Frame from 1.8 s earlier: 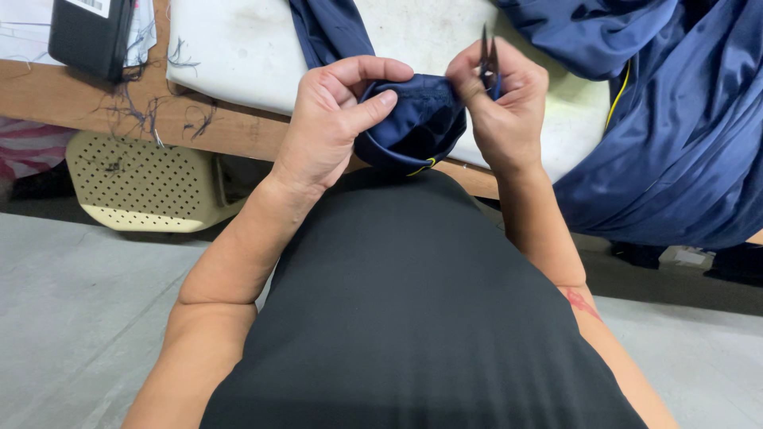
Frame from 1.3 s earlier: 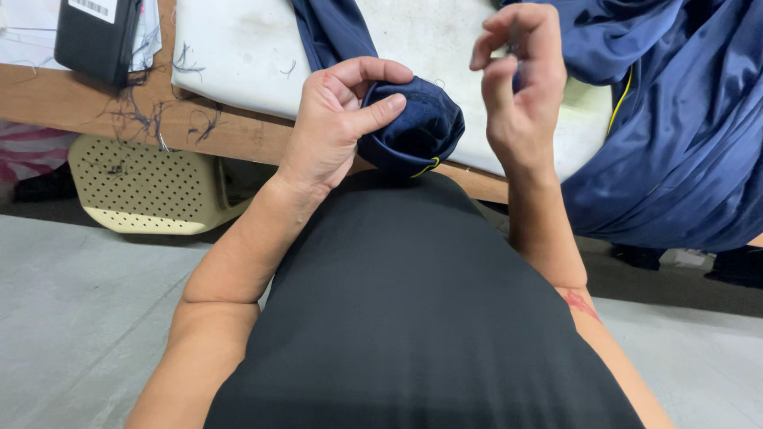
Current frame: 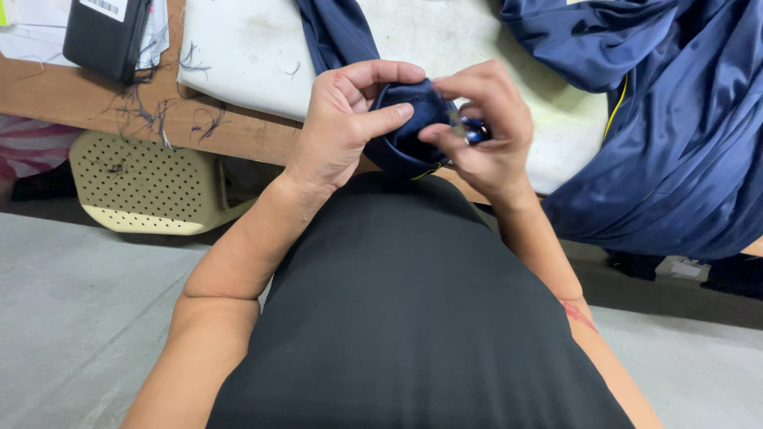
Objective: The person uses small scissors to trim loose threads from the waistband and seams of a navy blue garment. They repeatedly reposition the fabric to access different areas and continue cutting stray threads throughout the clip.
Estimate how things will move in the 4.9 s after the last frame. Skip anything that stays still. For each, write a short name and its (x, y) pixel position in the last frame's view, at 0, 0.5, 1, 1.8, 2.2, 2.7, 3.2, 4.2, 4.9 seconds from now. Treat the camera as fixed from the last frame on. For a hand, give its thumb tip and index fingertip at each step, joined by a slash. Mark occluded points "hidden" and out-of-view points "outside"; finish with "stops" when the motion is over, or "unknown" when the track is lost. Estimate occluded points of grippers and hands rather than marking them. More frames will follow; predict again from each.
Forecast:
small blue-handled thread snips: (465, 126) (455, 73) (455, 91) (440, 95) (464, 69) (464, 53) (475, 39) (472, 36) (443, 86)
left hand: (411, 111)/(420, 75) (423, 104)/(414, 87) (400, 63)/(398, 71) (415, 60)/(401, 70) (400, 53)/(389, 66) (349, 34)/(350, 42) (399, 76)/(402, 64) (407, 96)/(429, 62) (419, 99)/(442, 51)
right hand: (435, 114)/(450, 98) (419, 87)/(433, 91) (441, 88)/(456, 88) (425, 92)/(447, 95) (446, 81)/(440, 69) (434, 65)/(432, 73) (432, 47)/(435, 54) (445, 35)/(447, 46) (435, 80)/(445, 97)

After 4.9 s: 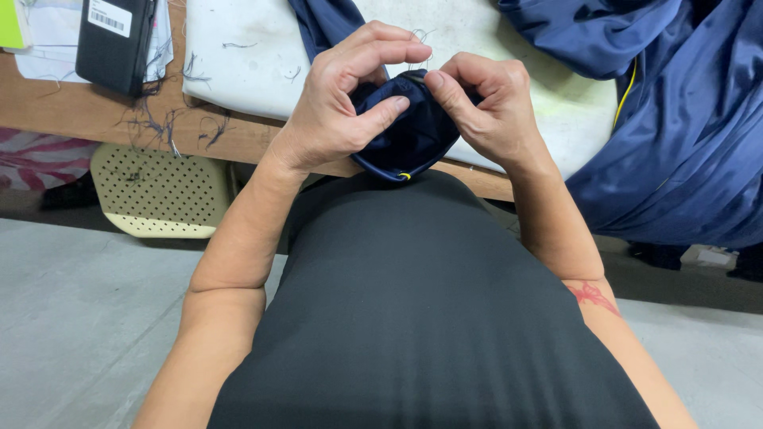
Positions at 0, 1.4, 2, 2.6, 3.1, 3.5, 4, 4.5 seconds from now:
small blue-handled thread snips: (439, 82) (437, 70) (462, 63) (461, 84) (448, 86) (455, 87) (454, 100) (476, 104)
navy track pants with yellow piping: (403, 117) (403, 120) (405, 118) (415, 124) (416, 130) (419, 131) (411, 129) (412, 123)
left hand: (413, 98)/(433, 49) (410, 89)/(406, 78) (402, 102)/(414, 76) (412, 108)/(428, 76) (415, 114)/(433, 75) (419, 117)/(437, 77) (410, 117)/(423, 40) (407, 120)/(420, 55)
right hand: (431, 77)/(442, 93) (412, 74)/(420, 75) (466, 54)/(457, 69) (433, 78)/(449, 96) (434, 83)/(445, 99) (435, 88)/(449, 100) (415, 107)/(428, 97) (440, 93)/(447, 75)

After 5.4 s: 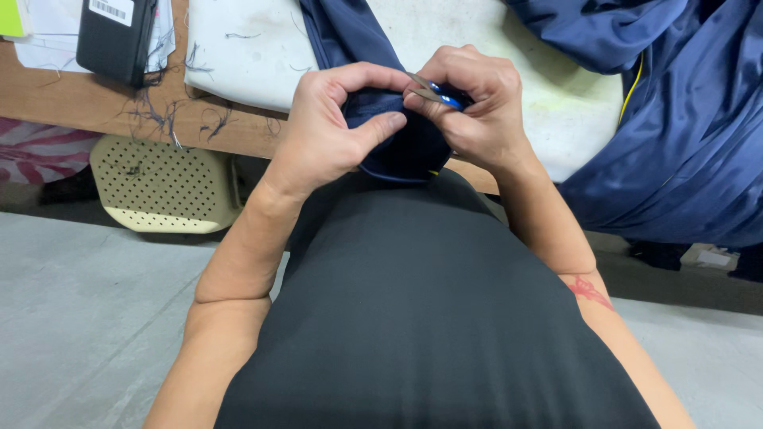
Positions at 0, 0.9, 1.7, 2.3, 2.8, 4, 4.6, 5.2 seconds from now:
small blue-handled thread snips: (440, 95) (438, 84) (487, 41) (481, 86) (501, 80) (483, 99) (471, 90) (491, 88)
navy track pants with yellow piping: (401, 129) (393, 117) (400, 104) (402, 86) (413, 90) (403, 112) (400, 106) (400, 105)
left hand: (405, 117)/(413, 86) (397, 101)/(404, 58) (405, 109)/(410, 49) (335, 50)/outside (416, 42)/(410, 64) (415, 91)/(443, 52) (412, 56)/(408, 57) (406, 68)/(397, 74)
right hand: (403, 98)/(416, 94) (431, 79)/(443, 97) (457, 54)/(469, 53) (456, 100)/(458, 105) (463, 99)/(470, 93) (439, 88)/(449, 98) (456, 86)/(470, 88) (456, 69)/(474, 77)

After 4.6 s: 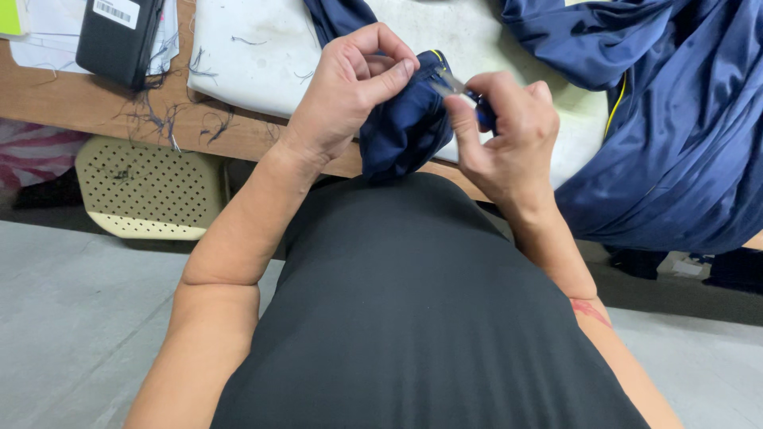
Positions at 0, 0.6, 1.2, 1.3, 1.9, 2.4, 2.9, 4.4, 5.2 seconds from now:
small blue-handled thread snips: (471, 100) (490, 99) (471, 65) (473, 72) (489, 54) (464, 104) (475, 105) (463, 119) (492, 99)
navy track pants with yellow piping: (403, 113) (403, 112) (401, 119) (402, 123) (397, 129) (397, 134) (398, 131) (408, 121) (411, 121)
left hand: (416, 67)/(412, 68) (410, 78)/(402, 83) (412, 113)/(413, 66) (422, 104)/(429, 75) (423, 111)/(424, 86) (420, 107)/(424, 81) (422, 105)/(427, 82) (436, 115)/(439, 88) (437, 112)/(438, 82)
right hand: (458, 95)/(470, 98) (457, 80)/(474, 88) (446, 80)/(440, 75) (443, 79)/(444, 71) (459, 65)/(457, 74) (441, 103)/(461, 103) (452, 92)/(465, 102) (442, 117)/(465, 122) (468, 100)/(475, 107)

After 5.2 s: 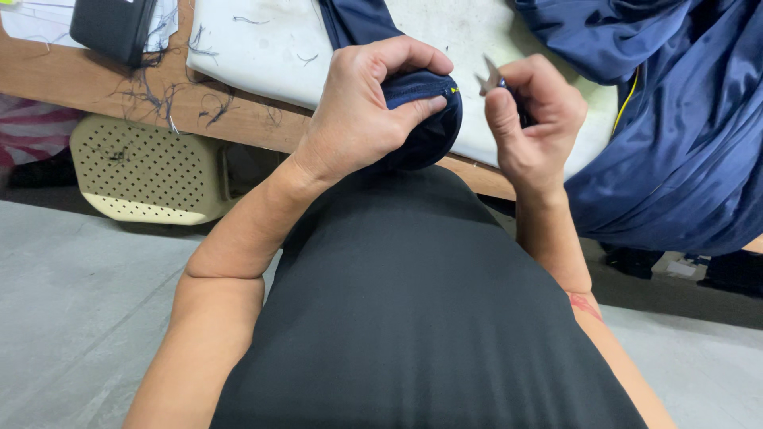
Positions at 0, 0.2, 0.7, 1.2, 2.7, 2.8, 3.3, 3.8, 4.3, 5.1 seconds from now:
small blue-handled thread snips: (503, 88) (480, 105) (597, 23) (470, 102) (477, 84) (467, 83) (518, 85) (604, 28) (665, 61) (662, 51)
navy track pants with yellow piping: (417, 107) (416, 102) (410, 102) (406, 95) (402, 98) (403, 83) (400, 80) (451, 61) (419, 37) (402, 14)
left hand: (445, 99)/(447, 67) (443, 101)/(447, 70) (431, 106)/(438, 74) (426, 107)/(439, 55) (397, 74)/(408, 38) (380, 46)/(398, 10) (346, 33)/outside (363, 27)/outside (404, 39)/(421, 4) outside
right hand: (478, 88)/(484, 96) (446, 97)/(459, 83) outside (437, 106)/(468, 105) (449, 89)/(469, 74) (438, 95)/(456, 80) (466, 79)/(470, 76) (561, 12)/(551, 39) (644, 58)/(632, 84) (710, 180)/(725, 172)

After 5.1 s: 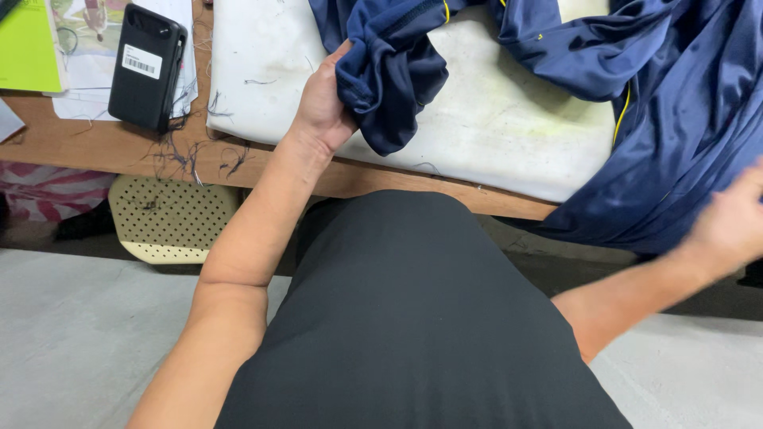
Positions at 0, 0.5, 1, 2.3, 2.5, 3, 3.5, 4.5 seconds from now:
small blue-handled thread snips: (646, 70) (645, 63) (575, 83) (505, 117) (502, 111) hidden hidden (637, 160)
navy track pants with yellow piping: (393, 66) (429, 56) (462, 48) (412, 124) (406, 122) (537, 95) (484, 16) (527, 57)
right hand: (723, 183)/(738, 174) (623, 37)/(637, 40) (550, 77)/(564, 69) (490, 105)/(462, 118) (488, 96)/(444, 107) (762, 174)/(740, 162) (734, 40)/outside (633, 155)/(638, 142)

